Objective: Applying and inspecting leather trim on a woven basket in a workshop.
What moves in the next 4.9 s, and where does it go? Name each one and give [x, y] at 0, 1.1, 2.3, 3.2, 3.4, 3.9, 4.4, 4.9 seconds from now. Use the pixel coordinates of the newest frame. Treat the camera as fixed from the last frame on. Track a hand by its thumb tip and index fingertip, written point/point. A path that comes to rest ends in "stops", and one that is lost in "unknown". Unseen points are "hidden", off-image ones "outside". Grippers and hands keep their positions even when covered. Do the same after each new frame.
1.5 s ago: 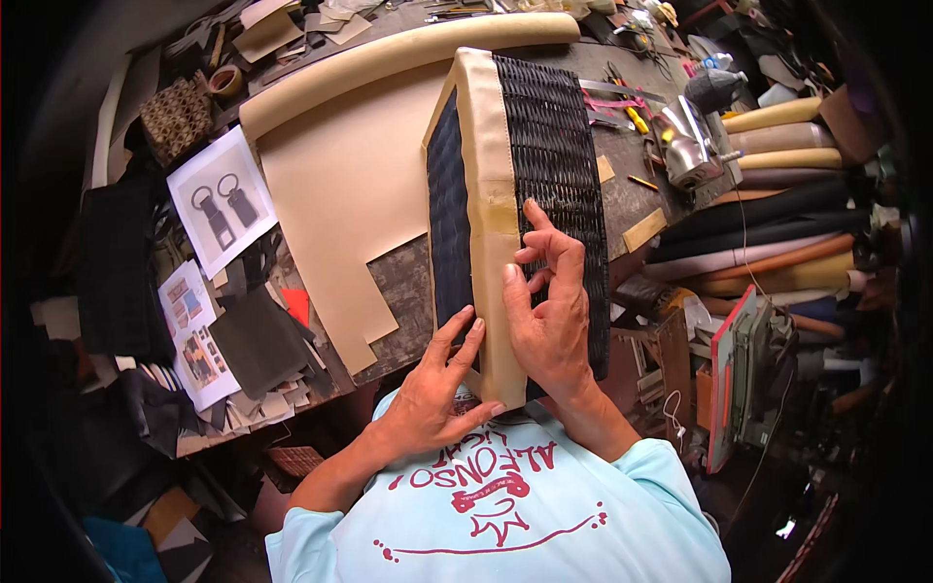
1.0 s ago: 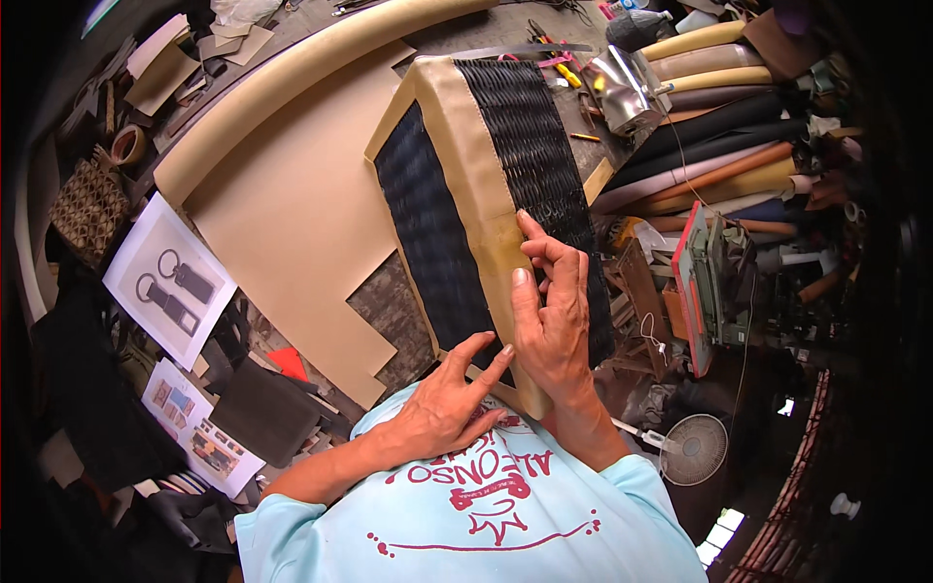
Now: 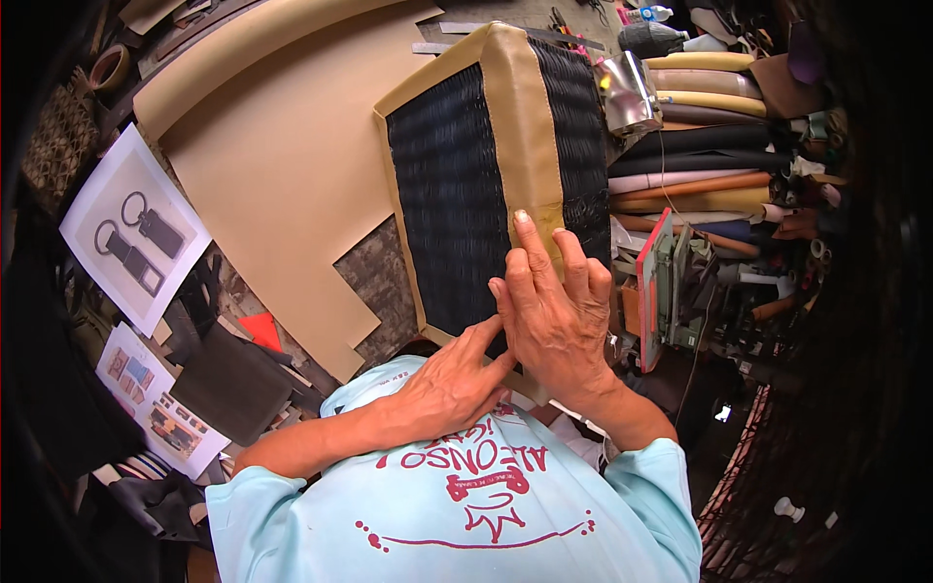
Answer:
black woven basket with tan leather trim: [493, 197] [478, 265] [506, 292] [566, 265] [545, 237] [531, 224] [516, 219] [499, 213]
left hand: [503, 392]/[521, 350] [548, 384]/[525, 329] [549, 379]/[511, 326] [526, 378]/[486, 325] [522, 379]/[479, 326] [524, 379]/[471, 328] [521, 357]/[465, 327] [506, 361]/[445, 329]
right hand: [511, 281]/[523, 255] [557, 264]/[542, 254] [604, 228]/[541, 263] [592, 218]/[622, 209] [635, 236]/[669, 202] [550, 252]/[545, 255] [552, 188]/[526, 193] [622, 202]/[598, 189]

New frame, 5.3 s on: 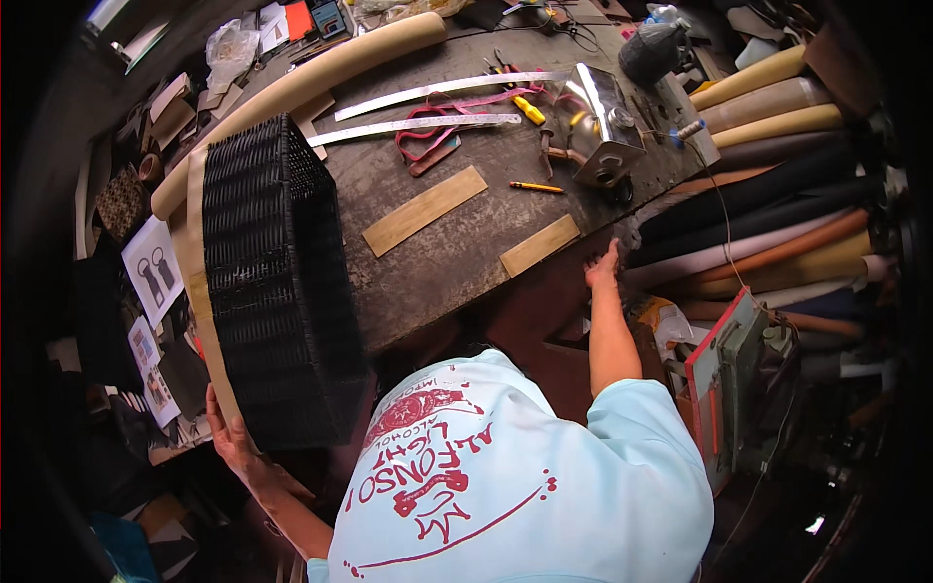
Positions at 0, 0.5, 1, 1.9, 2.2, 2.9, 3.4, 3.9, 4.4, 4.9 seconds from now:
black woven basket with tan leather trim: [277, 284] [270, 292] [269, 296] [269, 292] [269, 292] [262, 298] [261, 308] [265, 309] [253, 318] [252, 316]
left hand: [234, 415]/[213, 383] [228, 423]/[214, 405] [232, 424]/[220, 407] [243, 413]/[224, 398] [247, 406]/[225, 387] [237, 375]/[241, 366] [241, 372]/[238, 357] [249, 368]/[247, 350] [243, 366]/[243, 343] [249, 372]/[244, 348]
right hand: [620, 236]/[606, 249] [647, 221]/[636, 222] [624, 228]/[607, 232] [610, 203]/[608, 212] [612, 194]/[609, 206] [639, 210]/[629, 210] [624, 206]/[623, 213] [465, 283]/[460, 274] [448, 295]/[441, 261] [458, 299]/[446, 275]

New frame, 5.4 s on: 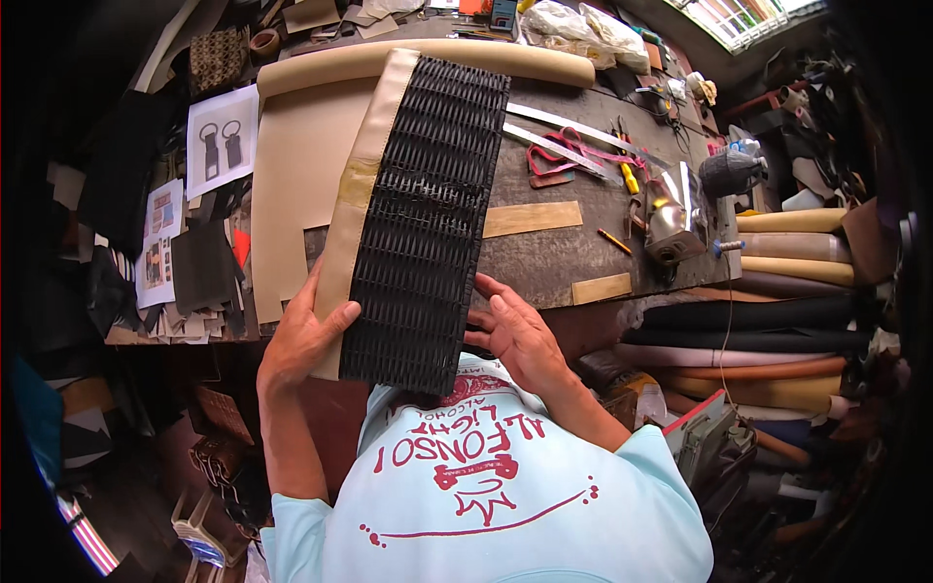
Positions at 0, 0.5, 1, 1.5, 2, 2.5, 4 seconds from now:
black woven basket with tan leather trim: [415, 219] [357, 183] [300, 141] [324, 125] [332, 112] [333, 85] [332, 97]
left hand: [363, 305]/[343, 254] [317, 282]/[309, 241] [299, 192]/[300, 192] [178, 142]/[185, 141] [181, 99]/[206, 96] [191, 122]/[202, 120] [335, 296]/[311, 274]
right hand: [498, 299]/[472, 278] [403, 241]/[397, 210] [328, 99]/[340, 113] [464, 136]/[480, 116] [474, 96]/[477, 113] [450, 9]/[454, 24] [522, 298]/[547, 278]

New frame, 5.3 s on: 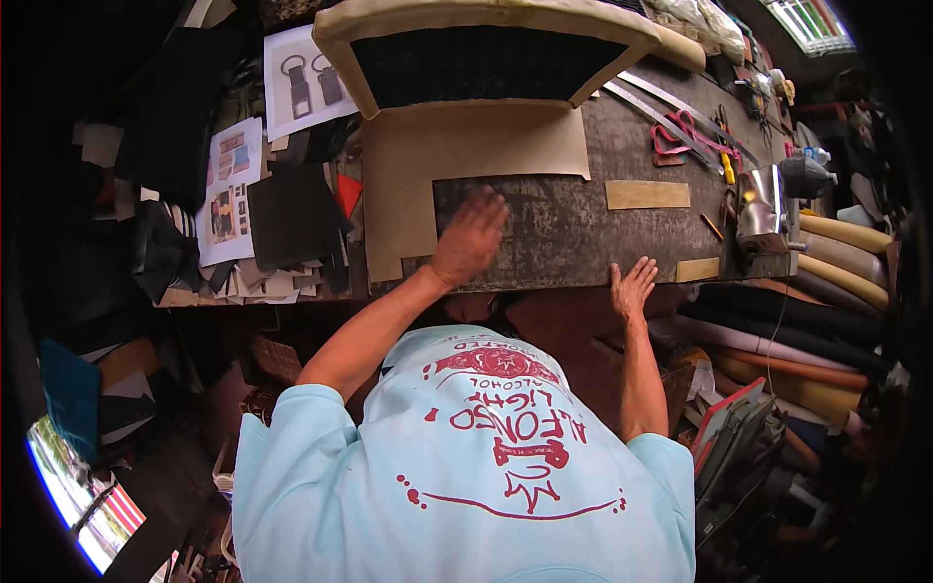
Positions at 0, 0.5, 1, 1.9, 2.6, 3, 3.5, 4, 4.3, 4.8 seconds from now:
small round metal can cap: hidden hidden hidden hidden hidden hidden hidden [806, 245] [746, 266] [739, 248]
left hand: [503, 248]/[504, 216] [455, 219]/[438, 189] [462, 214]/[443, 178] [486, 222]/[486, 186] [475, 222]/[481, 185] [472, 220]/[478, 185] [467, 217]/[457, 192] unknown

